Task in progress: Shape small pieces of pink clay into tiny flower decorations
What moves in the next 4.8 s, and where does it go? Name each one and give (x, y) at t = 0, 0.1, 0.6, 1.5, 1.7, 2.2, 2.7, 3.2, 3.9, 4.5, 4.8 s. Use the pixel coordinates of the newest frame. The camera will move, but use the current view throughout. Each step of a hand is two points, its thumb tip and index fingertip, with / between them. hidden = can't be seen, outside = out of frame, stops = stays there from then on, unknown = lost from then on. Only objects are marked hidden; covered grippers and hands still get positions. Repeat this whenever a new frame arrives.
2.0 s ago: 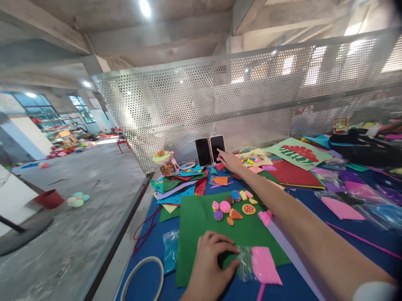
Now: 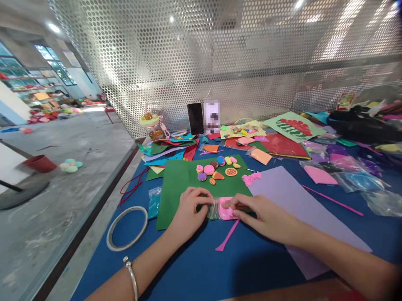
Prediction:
clear bag of pink clay: (224, 209) (225, 209) (224, 210) (216, 213) (216, 213) (216, 213) (216, 213) (216, 213) (221, 211) (219, 211) (217, 212)
tiny pink clay flower: hidden hidden hidden (222, 187) (220, 188) (217, 192) (217, 191) (222, 192) (220, 196) (217, 199) (216, 200)
left hand: (206, 203)/(220, 205) (211, 207)/(220, 205) (214, 208)/(218, 209) (208, 207)/(217, 200) (208, 216)/(217, 198) (210, 222)/(219, 200) (207, 221)/(216, 195) (207, 213)/(219, 200) (211, 212)/(215, 209) (210, 208)/(214, 210) (207, 209)/(214, 208)
right hand: (234, 211)/(231, 216) (235, 212)/(229, 215) (233, 214)/(227, 217) (223, 191)/(225, 191) (221, 192)/(223, 191) (223, 196)/(221, 196) (223, 197)/(219, 195) (227, 196)/(224, 197) (222, 199)/(223, 201) (220, 201)/(220, 204) (218, 202)/(219, 204)

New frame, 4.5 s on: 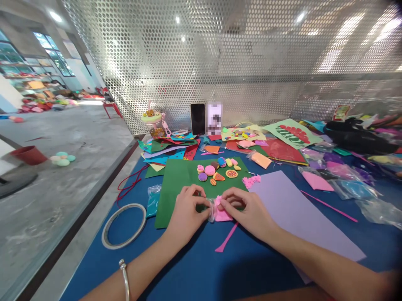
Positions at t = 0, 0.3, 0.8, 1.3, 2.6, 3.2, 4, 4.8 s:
tiny pink clay flower: (219, 200) (218, 201) (218, 199) (223, 194) (226, 194) (228, 190) (224, 201) (218, 202)
left hand: (210, 209)/(214, 211) (208, 210)/(214, 209) (212, 208)/(215, 212) (210, 196)/(211, 199) (217, 219)/(223, 194) (212, 211)/(222, 206) (202, 198)/(205, 194) (212, 209)/(213, 206)
right hand: (221, 202)/(221, 204) (220, 202)/(221, 205) (221, 200)/(221, 204) (223, 196)/(225, 197) (227, 199)/(228, 198) (228, 195)/(230, 194) (224, 204)/(225, 204) (220, 203)/(220, 202)

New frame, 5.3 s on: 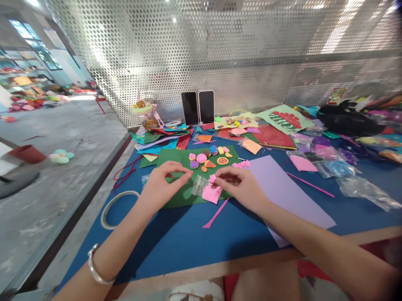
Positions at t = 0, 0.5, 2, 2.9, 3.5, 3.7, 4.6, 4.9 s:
tiny pink clay flower: (212, 178) (235, 173) (237, 166) (240, 167) (241, 166) (243, 166) (250, 163) (249, 158)
left hand: (194, 174)/(194, 175) (236, 173)/(237, 174) (237, 168)/(239, 170) (242, 171)/(246, 169) (243, 168)/(247, 166) (256, 172)/(256, 171) (251, 161)/(248, 165) (248, 155)/(249, 158)
right hand: (214, 181)/(214, 181) (238, 175)/(235, 176) (291, 175)/(287, 177) (295, 180)/(289, 179) (258, 157)/(255, 158) (258, 156)/(257, 158) (264, 153)/(263, 155) (261, 158)/(260, 159)

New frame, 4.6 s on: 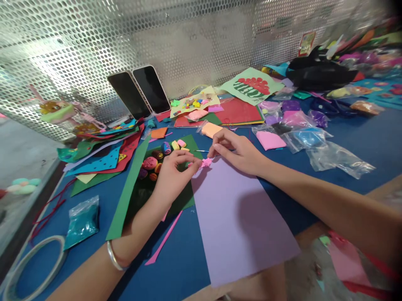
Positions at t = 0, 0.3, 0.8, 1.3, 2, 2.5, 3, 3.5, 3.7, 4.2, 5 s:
tiny pink clay flower: (203, 163) (197, 159) (162, 142) (148, 143) (191, 148) (194, 151) (202, 157) (205, 166) (204, 167) stops
left hand: (203, 161)/(201, 165) (195, 155)/(198, 158) (157, 143)/(157, 145) (137, 146)/(139, 150) (185, 146)/(184, 150) (190, 151)/(191, 154) (193, 159)/(198, 156) (200, 164)/(200, 167) (199, 165)/(199, 167) (197, 165)/(197, 166) (181, 159)/(190, 156)
right hand: (215, 147)/(215, 149) (211, 156)/(211, 157) (198, 176)/(193, 179) (167, 208)/(158, 212) (195, 155)/(192, 150) (197, 153)/(196, 154) (207, 158)/(204, 160) (208, 166)/(209, 168) (205, 167)/(210, 170) (205, 163)/(208, 166) (208, 170)/(207, 171)

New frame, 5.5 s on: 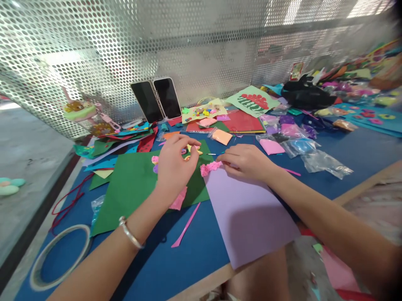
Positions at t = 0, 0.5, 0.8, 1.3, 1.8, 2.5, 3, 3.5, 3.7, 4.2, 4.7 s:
clear bag of pink clay: (177, 199) (177, 199) (177, 199) (163, 206) (166, 210) (165, 211) (163, 205) (163, 208) stops
left hand: (193, 148)/(200, 148) (137, 193)/(141, 190) (149, 199)/(154, 198) (151, 207)/(158, 205) (157, 211)/(160, 213) (156, 208)/(160, 211) (142, 197)/(148, 193) (150, 208)/(163, 197) (152, 209)/(164, 198) (153, 209)/(164, 193) (156, 210)/(167, 194)
right hand: (224, 163)/(219, 163) (209, 225)/(200, 224) (168, 222)/(169, 192) (162, 221)/(160, 200) (163, 225)/(158, 209) (165, 223)/(163, 205) (165, 209)/(162, 199) (160, 199)/(161, 199) (162, 198)/(163, 198) (163, 198)/(164, 198) (163, 195)/(165, 197)

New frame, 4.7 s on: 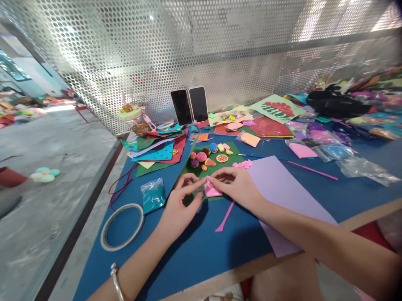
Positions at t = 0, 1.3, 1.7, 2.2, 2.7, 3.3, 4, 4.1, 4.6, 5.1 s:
small pinch of pink clay: (208, 178) (212, 179) (212, 181) (212, 181) (208, 178) (208, 177) (208, 174) (209, 174) (214, 172) (214, 173)
left hand: (203, 192)/(211, 179) (205, 190)/(207, 189) (203, 190)/(207, 191) (203, 189)/(206, 193) (191, 178)/(197, 177) (199, 187)/(205, 177) (204, 194)/(208, 176) (206, 194)/(209, 176) (204, 190)/(207, 181) (210, 190)/(211, 188)
right hand: (209, 179)/(209, 182) (211, 180)/(214, 181) (210, 180)/(212, 182) (211, 177)/(211, 183) (215, 170)/(210, 181) (215, 173)/(208, 180) (211, 180)/(208, 176) (211, 180)/(210, 177) (212, 175)/(214, 175) (213, 177)/(215, 176)

